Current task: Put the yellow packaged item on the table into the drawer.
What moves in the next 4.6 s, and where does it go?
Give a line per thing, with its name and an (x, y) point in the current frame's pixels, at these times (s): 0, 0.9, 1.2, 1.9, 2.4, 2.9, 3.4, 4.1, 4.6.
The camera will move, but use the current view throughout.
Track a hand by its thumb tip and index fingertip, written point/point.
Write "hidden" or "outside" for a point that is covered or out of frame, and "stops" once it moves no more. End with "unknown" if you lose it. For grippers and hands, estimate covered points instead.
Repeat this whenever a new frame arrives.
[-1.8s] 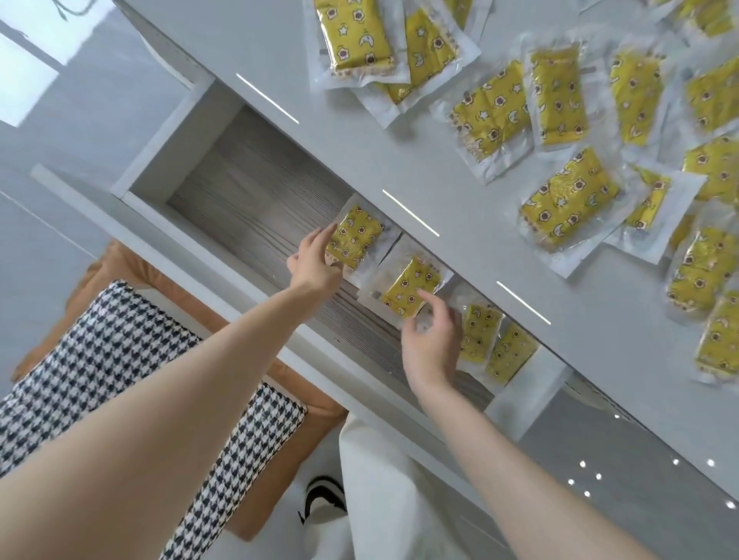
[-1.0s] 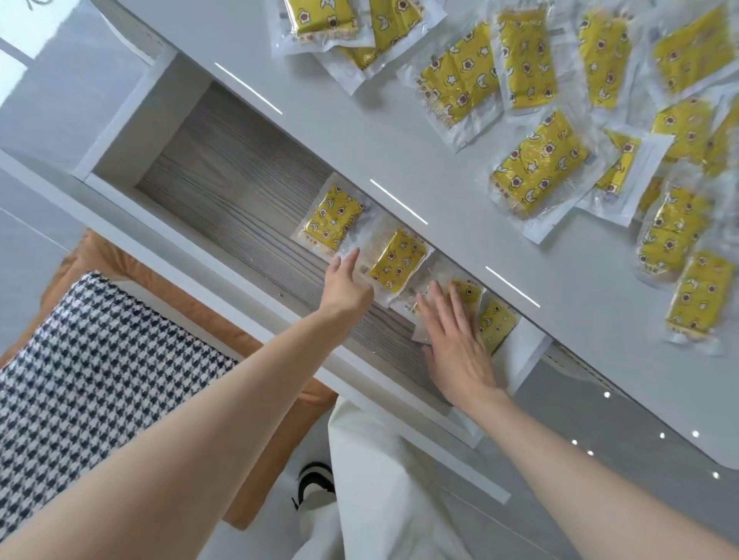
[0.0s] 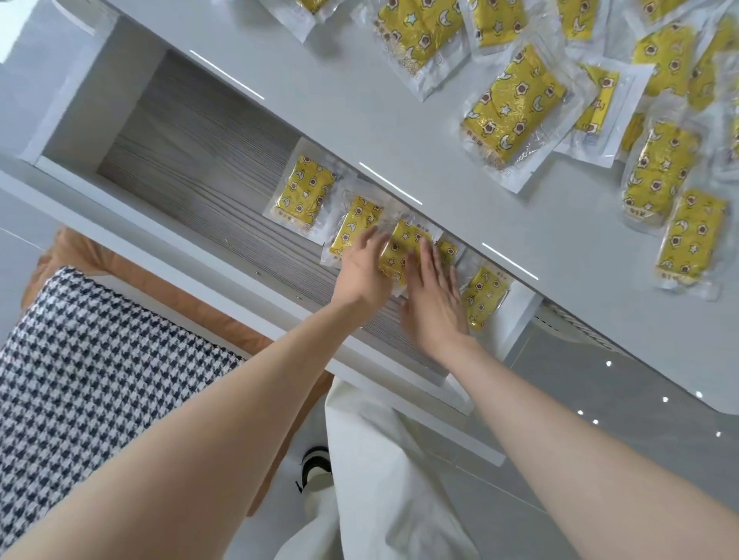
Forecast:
yellow patterned packet: (403, 248) (407, 265) stops
right hand: (410, 294)/(417, 242) outside/(650, 500) unknown

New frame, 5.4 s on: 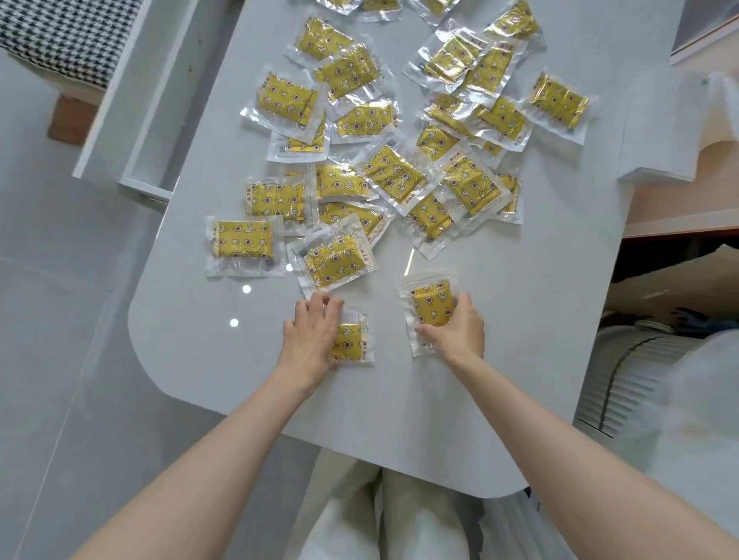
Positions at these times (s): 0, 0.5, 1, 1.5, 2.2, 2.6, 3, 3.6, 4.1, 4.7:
yellow patterned packet: (343, 342) (348, 308) (347, 240) (342, 317) outside outside outside outside outside outside
yellow patterned packet: (335, 260) (335, 260) (351, 269) (345, 323) outside outside hidden outside outside outside
yellow patterned packet: (433, 306) (432, 314) (431, 315) (427, 348) (448, 504) (187, 516) outside outside outside outside
left hand: (336, 358)/(338, 300) (355, 326)/(335, 315) (361, 273)/(335, 249) (349, 312)/(319, 294) outside unknown
right hand: (419, 325)/(445, 308) (412, 335)/(437, 316) (412, 337)/(439, 315) (432, 354)/(434, 353) outside outside outside outside outside outside

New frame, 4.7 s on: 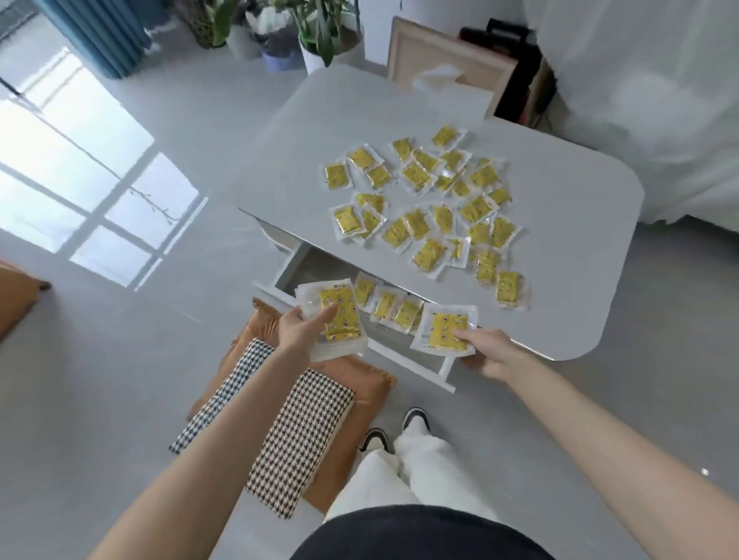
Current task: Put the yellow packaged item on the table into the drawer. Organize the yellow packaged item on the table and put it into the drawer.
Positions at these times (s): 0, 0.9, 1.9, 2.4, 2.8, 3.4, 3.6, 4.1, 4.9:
yellow patterned packet: (337, 314) (363, 225) (337, 286) (345, 283) stops
yellow patterned packet: (339, 319) (364, 231) (336, 286) (344, 285) (349, 284) hidden hidden hidden hidden
yellow patterned packet: (448, 330) (435, 297) (365, 297) (369, 295) (375, 293) (358, 294) (352, 295) (354, 293) (359, 289)
yellow patterned packet: (346, 221) (346, 221) (346, 221) (346, 221) (346, 221) (346, 221) (346, 221) (352, 224) (366, 213)
left hand: (339, 304)/(326, 312) (365, 218)/(355, 219) (338, 277)/(331, 275) (347, 273)/(342, 262) (350, 269)/(345, 261) (326, 262)/(336, 253) (320, 260)/(331, 252) (328, 242)/(337, 232) (349, 229)/(353, 210)
right hand: (449, 336)/(454, 334) (443, 295)/(449, 297) (363, 290)/(365, 294) (362, 288)/(364, 281) (360, 290)/(362, 281) (344, 290)/(345, 288) (337, 293)/(343, 296) (341, 284)/(341, 289) (349, 247)/(354, 241)

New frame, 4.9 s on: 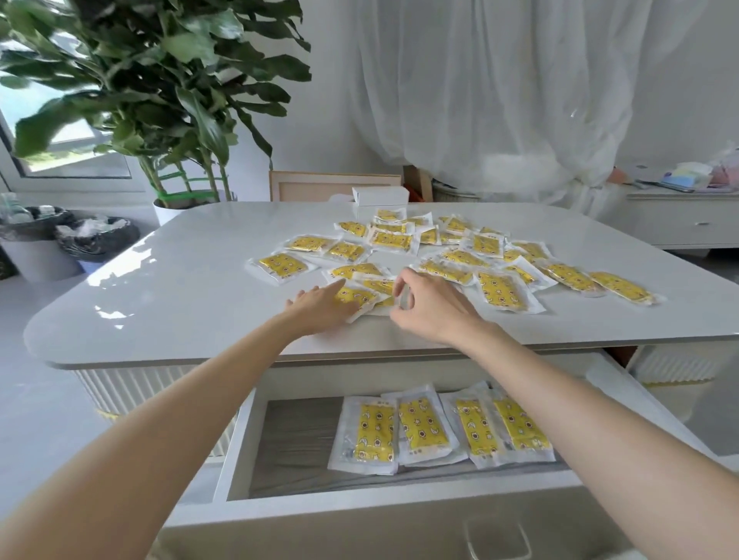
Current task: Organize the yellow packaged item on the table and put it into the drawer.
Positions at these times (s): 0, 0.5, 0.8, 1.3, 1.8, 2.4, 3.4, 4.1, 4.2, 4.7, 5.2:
yellow patterned packet: (353, 298) (323, 291) (299, 288) (302, 291) (316, 298) (343, 280) (331, 288) (353, 310) (350, 317) (358, 393) (330, 410)
yellow patterned packet: (386, 301) (382, 304) (383, 306) (385, 323) (393, 315) (367, 281) (336, 284) (356, 308) (353, 316) (361, 395) (334, 411)
yellow patterned packet: (433, 288) (433, 288) (433, 288) (433, 288) hidden hidden (420, 291) (415, 312) (420, 315) (437, 409) (454, 415)
left hand: (357, 302)/(345, 278) (317, 300)/(309, 290) (290, 270)/(286, 277) (295, 266)/(291, 278) (310, 277)/(306, 287) (328, 259)/(327, 270) (339, 290)/(330, 284) (359, 316)/(346, 309) (357, 324)/(344, 317) (359, 414)/(365, 402) (334, 432)/(336, 422)
right hand: (392, 309)/(392, 297) (387, 314)/(376, 292) (380, 330)/(378, 315) (378, 309)/(391, 319) (382, 330)/(420, 273) (376, 282)/(376, 285) (413, 296)/(424, 301) (407, 326)/(425, 309) (409, 329)/(417, 321) (440, 438)/(434, 422) (450, 431)/(455, 432)

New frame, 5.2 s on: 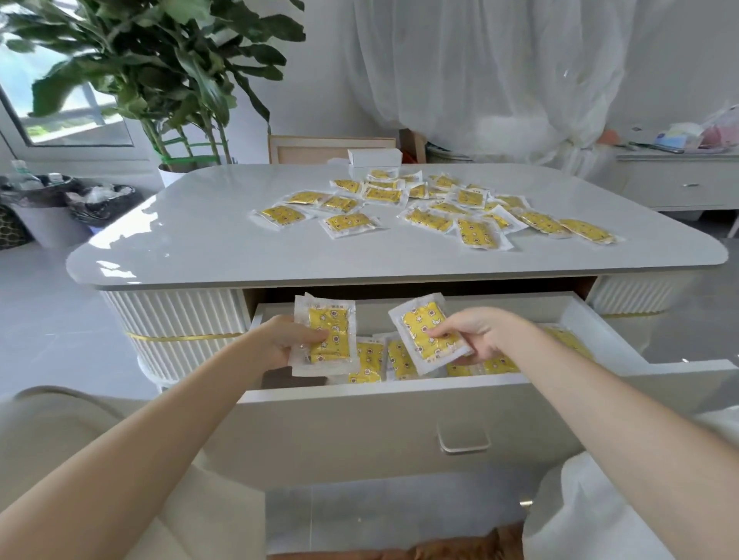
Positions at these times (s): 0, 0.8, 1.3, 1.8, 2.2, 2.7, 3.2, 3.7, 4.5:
yellow patterned packet: (327, 335) (307, 358) (313, 361) (319, 359) (323, 359) (303, 360) (303, 358) (306, 361) hidden
yellow patterned packet: (329, 333) (310, 358) (316, 360) (322, 358) (326, 358) (305, 359) (306, 357) (308, 360) (302, 354)
yellow patterned packet: (430, 331) (360, 359) (359, 361) (367, 359) (368, 358) (365, 360) (348, 366) (345, 363) hidden
left hand: (328, 340)/(330, 335) (304, 356)/(280, 329) (298, 402)/(311, 337) (306, 392)/(299, 345) (318, 397)/(340, 347) (294, 395)/(317, 354) (311, 391)/(319, 343) (312, 372)/(319, 344) (376, 390)/(386, 337)
right hand: (424, 341)/(428, 341) (364, 356)/(385, 357) (366, 394)/(336, 352) (372, 387)/(351, 348) (360, 389)/(350, 346) (378, 384)/(350, 356) (368, 373)/(345, 351) (362, 359)/(346, 352) (414, 390)/(391, 333)

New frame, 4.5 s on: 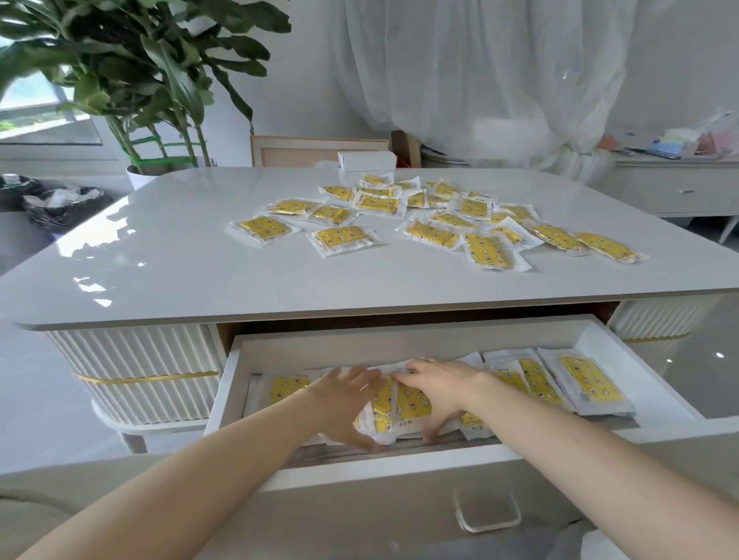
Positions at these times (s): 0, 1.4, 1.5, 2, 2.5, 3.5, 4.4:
yellow patterned packet: (341, 237) (341, 237) (341, 237) (341, 237) (347, 234) (337, 277) (310, 263)
yellow patterned packet: (487, 251) (487, 251) (487, 251) (487, 251) (445, 253) (437, 228) (381, 288)
yellow patterned packet: (433, 234) (433, 234) (433, 234) (433, 234) (433, 234) hidden (386, 247)
left hand: (377, 441)/(387, 372) (409, 409)/(421, 370) (399, 388)/(406, 367) (344, 275)/(348, 264) (356, 255)/(347, 226) (370, 260)/(332, 233) (333, 252)/(293, 217)
right hand: (423, 440)/(392, 367) (472, 419)/(444, 371) (449, 395)/(435, 369) (447, 269)/(441, 250) (423, 248)/(427, 249) (440, 215)/(450, 224) (381, 269)/(391, 255)

